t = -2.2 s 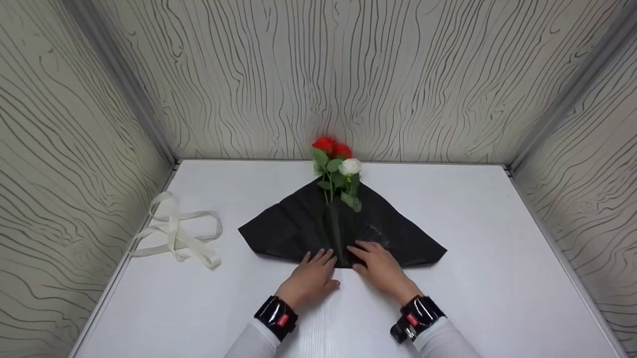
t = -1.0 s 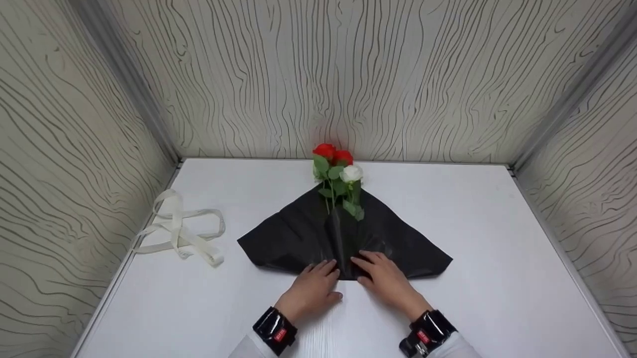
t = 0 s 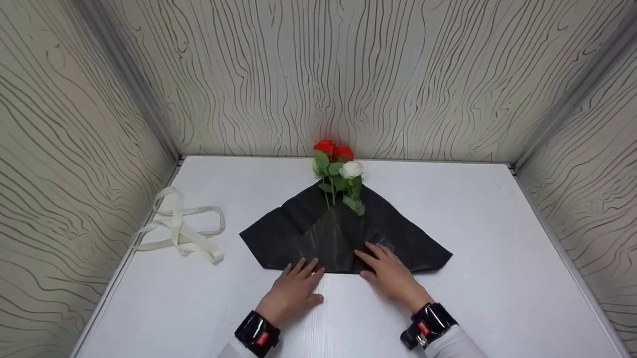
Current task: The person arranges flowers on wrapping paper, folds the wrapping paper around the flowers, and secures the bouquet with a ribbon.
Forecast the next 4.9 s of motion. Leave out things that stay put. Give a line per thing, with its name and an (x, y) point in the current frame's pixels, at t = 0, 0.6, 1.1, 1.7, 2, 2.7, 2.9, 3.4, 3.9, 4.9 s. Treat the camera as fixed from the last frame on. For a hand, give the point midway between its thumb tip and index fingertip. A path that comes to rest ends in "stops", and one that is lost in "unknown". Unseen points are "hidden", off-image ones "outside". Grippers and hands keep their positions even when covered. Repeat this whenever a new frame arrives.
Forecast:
left hand: (331, 292) (306, 290) (312, 291) (311, 291) (309, 290) (326, 290) (338, 291) (316, 292) (284, 288) (317, 286)
right hand: (367, 270) (366, 271) (348, 292) (390, 293) (416, 292) (370, 287) (351, 289) (380, 292) (420, 294) (362, 280)

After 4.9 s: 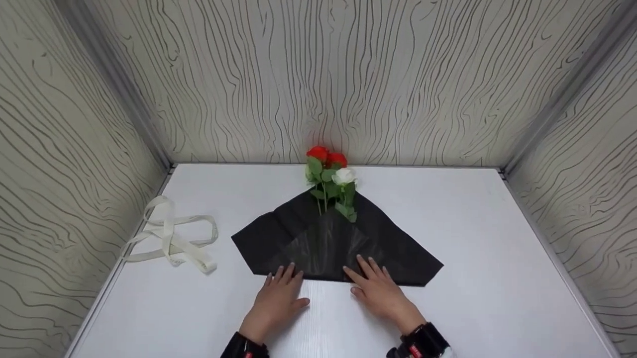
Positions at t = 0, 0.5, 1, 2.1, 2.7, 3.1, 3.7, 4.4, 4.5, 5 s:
black wrapping paper: (336, 243) (337, 242) (338, 242) (337, 240) (346, 241) (347, 240) (357, 239) (362, 241) stops
left hand: (312, 295) (270, 274) (269, 262) (267, 254) (315, 259) (320, 262) (330, 265) (341, 272) (342, 274) (343, 282)
right hand: (357, 287) (356, 287) (357, 286) (327, 288) (338, 282) (371, 284) (379, 286) stops

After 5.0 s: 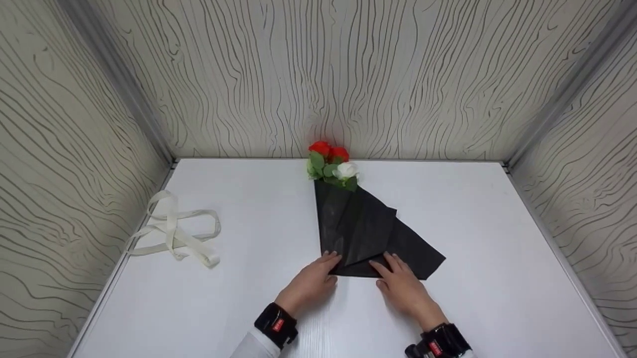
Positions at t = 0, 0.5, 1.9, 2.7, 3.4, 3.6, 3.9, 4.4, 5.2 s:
black wrapping paper: (364, 236) (364, 235) (369, 257) stops
bunch of red and white roses: (332, 173) (332, 173) (329, 189) stops
left hand: (345, 276) (345, 277) (347, 287) (335, 254) (328, 235) (326, 232) (326, 232) (329, 248) (335, 303)
right hand: (381, 280) (383, 271) (359, 279) (348, 274) (343, 271) stops

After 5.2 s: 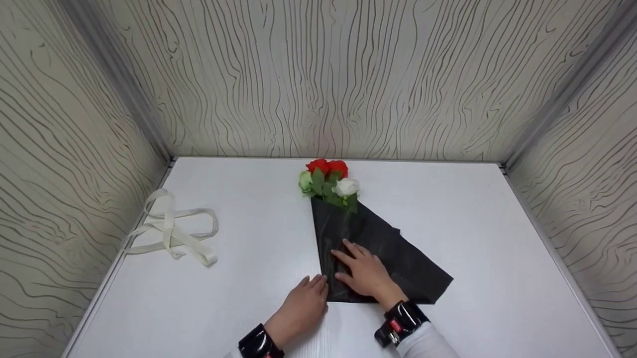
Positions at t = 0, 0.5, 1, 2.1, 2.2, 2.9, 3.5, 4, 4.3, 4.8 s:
black wrapping paper: (367, 257) (368, 257) (367, 256) (366, 256) (366, 256) (367, 257) (367, 255) (366, 242) stops
left hand: (334, 303) (334, 304) (329, 265) (325, 227) (325, 227) (329, 254) (335, 288) (347, 302) (350, 300) (353, 301)

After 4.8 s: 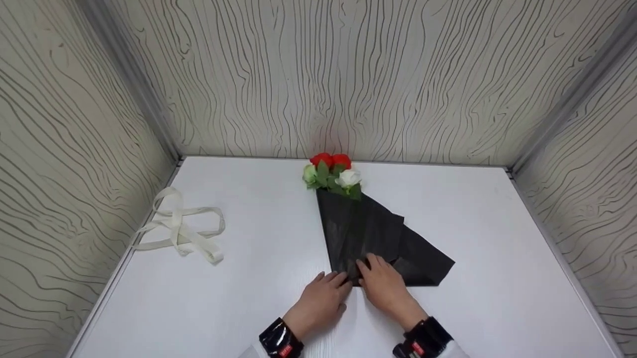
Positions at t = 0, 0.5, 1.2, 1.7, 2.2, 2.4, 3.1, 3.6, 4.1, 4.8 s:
black wrapping paper: (370, 243) (371, 243) (370, 243) (370, 243) (371, 242) (370, 242) (371, 239) (369, 237) (362, 231) (346, 227)
left hand: (356, 301) (359, 301) (359, 301) (359, 301) (360, 300) (360, 295) (361, 290) (364, 290) (364, 298) (364, 301)
right hand: (368, 277) (380, 290) (410, 308) (431, 302) (446, 287) (449, 283) (417, 283) (401, 284) (393, 279) (367, 270)

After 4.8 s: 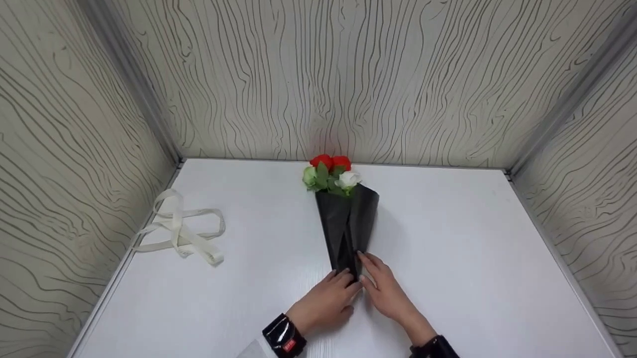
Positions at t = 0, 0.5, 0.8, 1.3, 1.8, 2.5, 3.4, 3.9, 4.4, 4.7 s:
black wrapping paper: (346, 229) (342, 231) (337, 233) (332, 234) (333, 237) (333, 244) stops
left hand: (364, 302) (360, 298) (357, 294) (351, 298) (347, 301) (344, 311) (349, 303) (355, 313) stops
right hand: (367, 272) (361, 277) (364, 278) (361, 267) (359, 273) (358, 282) (359, 286) (369, 306) (360, 301) (361, 287)

